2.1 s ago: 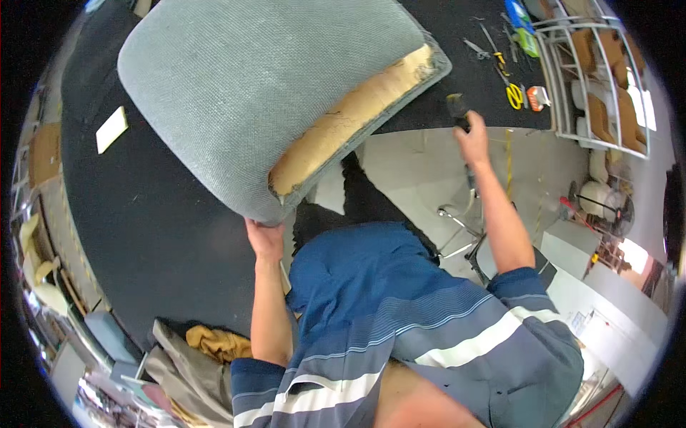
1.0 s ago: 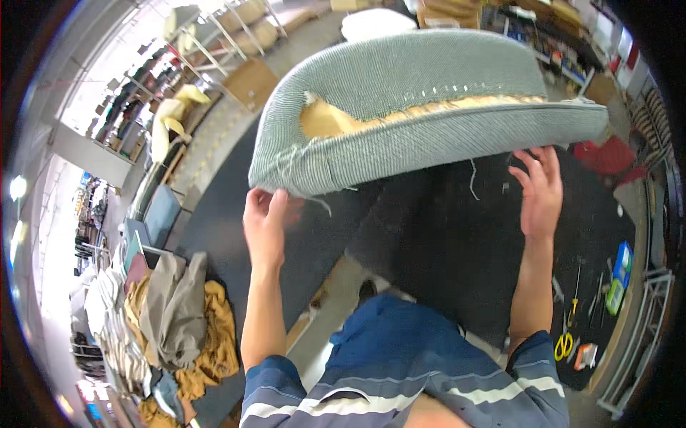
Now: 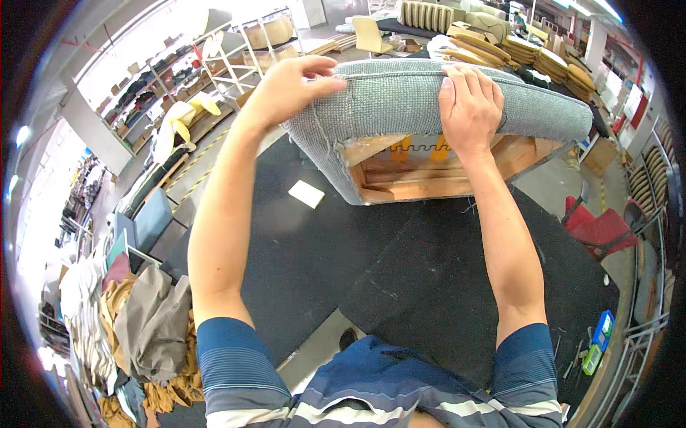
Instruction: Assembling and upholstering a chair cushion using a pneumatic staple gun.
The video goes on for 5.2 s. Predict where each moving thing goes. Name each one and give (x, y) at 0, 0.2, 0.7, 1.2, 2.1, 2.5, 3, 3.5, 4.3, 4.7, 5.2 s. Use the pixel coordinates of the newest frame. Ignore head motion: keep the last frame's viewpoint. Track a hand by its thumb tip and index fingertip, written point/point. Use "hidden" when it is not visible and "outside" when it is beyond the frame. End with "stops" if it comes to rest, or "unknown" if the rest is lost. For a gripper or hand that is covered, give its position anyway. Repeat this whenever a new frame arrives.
grey upholstered chair cushion: (429, 128) (425, 124) (424, 122) (426, 121) (432, 124) (453, 125) (424, 123) (422, 123) (417, 121) (423, 122) (427, 232)
left hand: (340, 84)/(334, 70) (307, 86)/(307, 80) (346, 60)/(342, 41) (346, 63)/(345, 61) (378, 79)/(371, 83) (369, 80)/(360, 90) (330, 88)/(331, 87) (324, 89)/(322, 87) (312, 102)/(321, 94) (309, 157)/(324, 99) (320, 300)/(336, 268)
right hand: (448, 81)/(451, 70) (446, 79)/(449, 67) (455, 82)/(456, 69) (450, 82)/(452, 69) (448, 87)/(461, 64) (441, 89)/(455, 71) (447, 91)/(454, 76) (452, 89)/(456, 75) (455, 91)/(458, 76) (462, 103)/(464, 85) (484, 273)/(490, 252)

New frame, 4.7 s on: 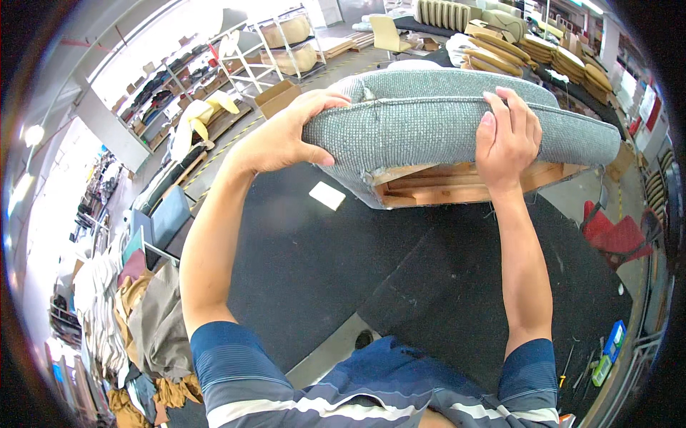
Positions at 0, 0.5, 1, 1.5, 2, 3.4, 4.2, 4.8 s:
grey upholstered chair cushion: (450, 134) (451, 247) (457, 318) (419, 333) (422, 343) (429, 341) stops
yellow pneumatic staple gun: hidden (513, 384) (513, 384) (513, 384) (513, 384) (444, 389) (410, 386) (411, 383)
left hand: (334, 168)/(348, 107) (341, 309)/(359, 281) (402, 378)/(414, 378) (389, 369)/(401, 367) (396, 377)/(396, 377) (400, 368)/(401, 369) stops
right hand: (489, 114)/(491, 95) (504, 287)/(511, 267) (516, 350)/(532, 333) (421, 375)/(415, 376) (412, 363)/(409, 370) (433, 401)/(441, 391) (406, 395)/(416, 384) (405, 398)/(411, 388)

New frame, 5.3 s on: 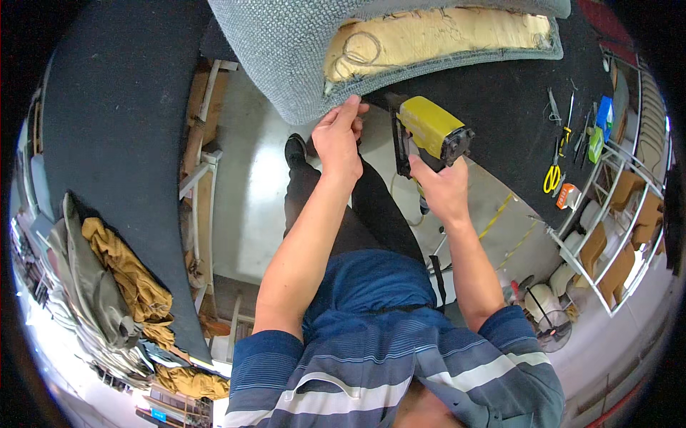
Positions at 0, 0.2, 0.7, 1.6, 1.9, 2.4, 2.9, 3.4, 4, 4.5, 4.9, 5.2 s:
grey upholstered chair cushion: (370, 43) (371, 39) (371, 35) (373, 33) (377, 34) (378, 31) (379, 32) (377, 29) (377, 29) outside stops
yellow pneumatic staple gun: (429, 131) (420, 127) (406, 122) (398, 124) (393, 124) (400, 127) (390, 126) (396, 128) (413, 142) (469, 211) (519, 194) (574, 168)
left hand: (353, 98)/(361, 107) (355, 99)/(363, 108) (355, 101)/(365, 110) (356, 105)/(363, 115) (355, 103)/(362, 114) (349, 105)/(359, 113) (352, 107)/(359, 119) (341, 108)/(352, 117) (347, 109)/(356, 118) (408, 168)/(412, 181) (481, 216)/(477, 214) (537, 193)/(536, 171)
right hand: (414, 157)/(416, 136) (407, 151)/(408, 132) (396, 149)/(398, 138) (392, 155)/(390, 136) (389, 153)/(392, 140) (390, 155)/(391, 136) (382, 156)/(386, 145) (385, 154)/(387, 142) (403, 171)/(405, 151) (466, 222)/(462, 208) (522, 192)/(495, 164) (536, 145)/(524, 140)

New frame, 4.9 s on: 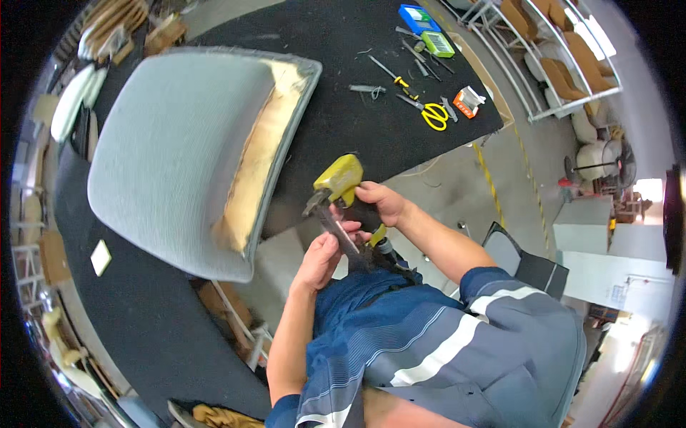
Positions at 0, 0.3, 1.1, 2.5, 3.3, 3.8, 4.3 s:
yellow pneumatic staple gun: (343, 201) (356, 139) (364, 122) (362, 128) stops
strip of metal staples: hidden hidden hidden hidden (423, 101) (424, 105) (423, 87)
left hand: (339, 238)/(361, 230) (373, 173)/(367, 159) (372, 114)/(368, 114) (371, 122)/(366, 121) (370, 126)/(366, 125) (365, 127)/(361, 127) (370, 125)/(361, 124)
right hand: (361, 189)/(335, 197) (377, 130)/(371, 137) (467, 115)/(467, 109) (469, 105)/(468, 102) (429, 97)/(426, 94) (433, 106)/(432, 101) (426, 93)/(423, 89)

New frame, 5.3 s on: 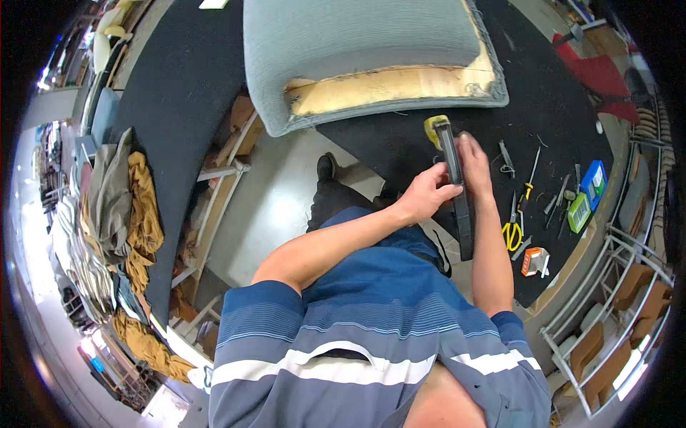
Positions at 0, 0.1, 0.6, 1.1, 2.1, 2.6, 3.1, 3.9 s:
grey upholstered chair cushion: (370, 56) (370, 56) (370, 56) (358, 95) stops
yellow pneumatic staple gun: (450, 166) (439, 161) (368, 163) (332, 151) (327, 156) (324, 158) stops
left hand: (456, 190)/(458, 174) (441, 177)/(447, 176) (327, 146)/(341, 161) (307, 138)/(313, 145) (304, 141)/(311, 147) (306, 144)/(310, 150) (296, 144)/(302, 148) (297, 144)/(300, 148)
right hand: (464, 135)/(454, 136) (443, 136)/(424, 147) (356, 174)/(370, 164) (322, 167)/(327, 158) (316, 170)/(322, 164) (314, 172)/(321, 167) (312, 173)/(320, 167) (308, 172)/(314, 168)

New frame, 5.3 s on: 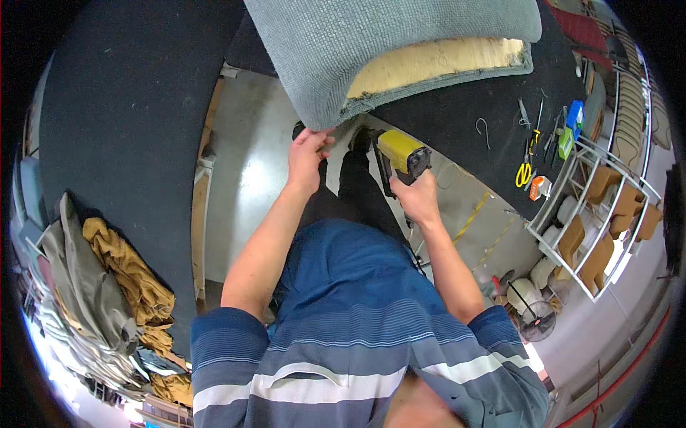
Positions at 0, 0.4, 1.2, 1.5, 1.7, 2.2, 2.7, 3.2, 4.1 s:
grey upholstered chair cushion: (386, 45) (384, 48) (364, 33) (364, 9) (367, 13) outside hidden hidden hidden
yellow pneumatic staple gun: (400, 156) (382, 140) (358, 140) (442, 141) (481, 128) (501, 132) (530, 139) (530, 139) hidden
left hand: (323, 131)/(327, 128) (299, 123)/(312, 117) (297, 118)/(308, 118) (276, 99)/(298, 97) (280, 93)/(302, 84) (280, 80)/(317, 66) unknown
right hand: (393, 177)/(395, 161) (378, 164)/(379, 155) (364, 163)/(370, 141) (432, 159)/(446, 143) (474, 144)/(486, 131) (488, 69)/(482, 53) unknown

